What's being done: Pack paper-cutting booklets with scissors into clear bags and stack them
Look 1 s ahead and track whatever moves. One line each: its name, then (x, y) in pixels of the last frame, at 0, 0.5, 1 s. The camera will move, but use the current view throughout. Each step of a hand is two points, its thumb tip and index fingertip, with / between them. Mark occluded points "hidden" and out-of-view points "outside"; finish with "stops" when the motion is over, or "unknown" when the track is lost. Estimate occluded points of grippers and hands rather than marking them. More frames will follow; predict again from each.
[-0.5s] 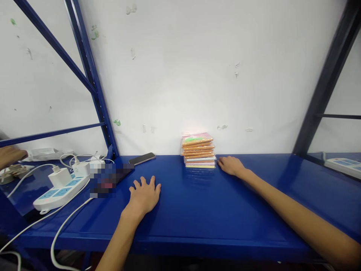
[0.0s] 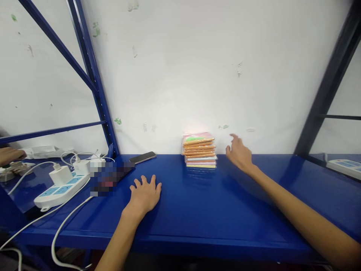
right hand: (230, 146)/(232, 135) (205, 147)/(199, 139) (209, 146)/(202, 139)

